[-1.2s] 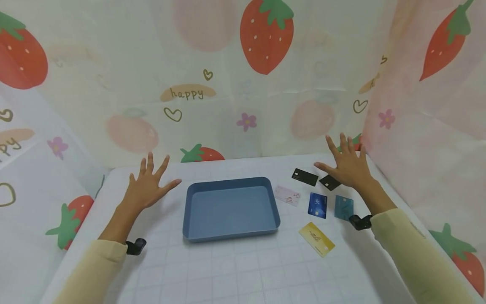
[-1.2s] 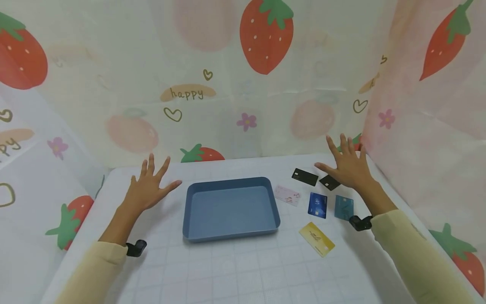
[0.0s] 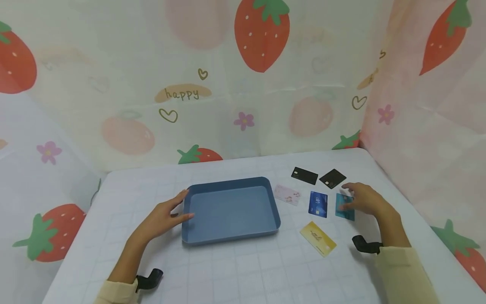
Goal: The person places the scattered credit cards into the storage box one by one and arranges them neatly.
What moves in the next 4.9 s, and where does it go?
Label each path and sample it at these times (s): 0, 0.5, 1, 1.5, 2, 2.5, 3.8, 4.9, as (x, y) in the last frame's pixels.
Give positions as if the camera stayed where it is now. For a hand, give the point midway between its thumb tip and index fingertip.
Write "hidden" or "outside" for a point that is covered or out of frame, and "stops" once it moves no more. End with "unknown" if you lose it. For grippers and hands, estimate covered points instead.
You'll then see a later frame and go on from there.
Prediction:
teal card: (345, 207) (345, 207) (345, 207) (345, 209) (347, 211) (348, 212) (311, 202) (283, 196)
right hand: (331, 196) (330, 198) (330, 200) (330, 200) (333, 201) (339, 197) (307, 187) (282, 183)

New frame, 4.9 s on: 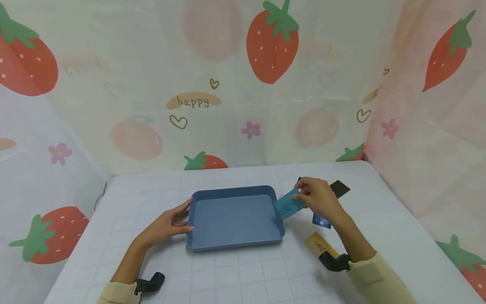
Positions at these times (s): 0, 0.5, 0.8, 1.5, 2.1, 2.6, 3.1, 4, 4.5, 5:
teal card: (289, 203) (276, 205) (267, 205) (251, 209) (245, 207) (243, 207) (240, 207) (234, 209) (229, 208) (223, 208)
right hand: (288, 191) (274, 191) (265, 192) (249, 195) (243, 194) (241, 194) (243, 195) (239, 200) (234, 200) (229, 200)

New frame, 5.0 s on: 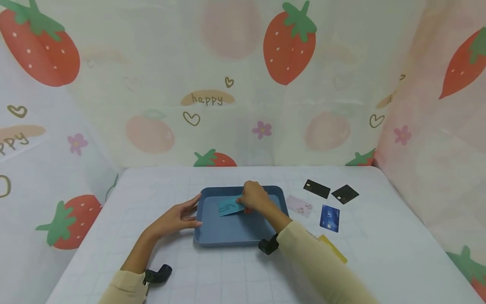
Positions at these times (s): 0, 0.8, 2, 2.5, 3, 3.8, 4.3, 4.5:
teal card: (231, 205) (224, 204) (217, 205) stops
right hand: (237, 198) (232, 198) (226, 199) (226, 200) (228, 199) (239, 195) (252, 194) (258, 194)

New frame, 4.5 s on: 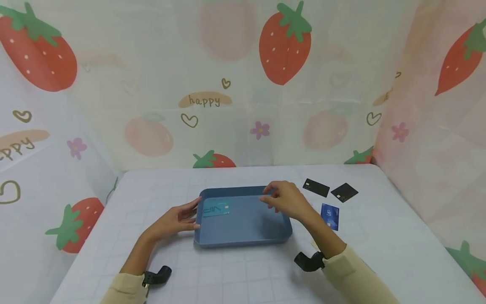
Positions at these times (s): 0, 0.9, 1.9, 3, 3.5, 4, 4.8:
right hand: (257, 193) (294, 195) (313, 202) (320, 208) (320, 210) stops

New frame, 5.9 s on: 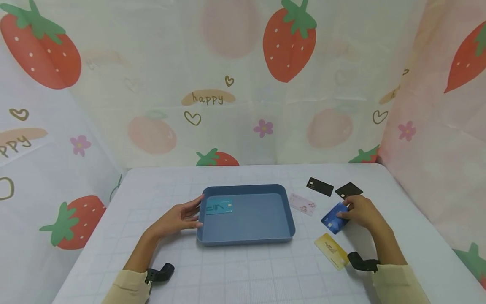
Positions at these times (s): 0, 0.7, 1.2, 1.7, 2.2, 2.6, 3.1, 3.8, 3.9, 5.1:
dark blue card: (336, 218) (338, 214) (337, 209) (332, 206) (324, 205) (318, 203) (305, 201) (285, 202) (281, 202) (261, 199)
right hand: (331, 207) (333, 200) (332, 197) (326, 195) (320, 193) (314, 192) (302, 189) (283, 190) (280, 190) (261, 188)

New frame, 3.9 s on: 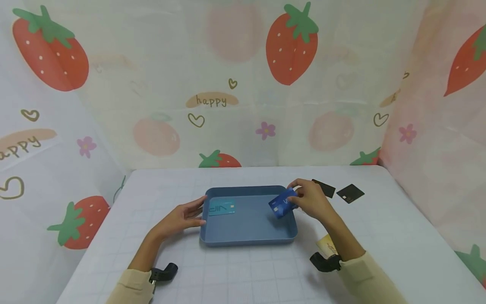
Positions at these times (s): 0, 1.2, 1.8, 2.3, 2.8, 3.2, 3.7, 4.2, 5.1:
dark blue card: (283, 203) (263, 199) (255, 200) (251, 201) (249, 202) stops
right hand: (282, 191) (264, 189) (256, 191) (251, 191) (251, 193) stops

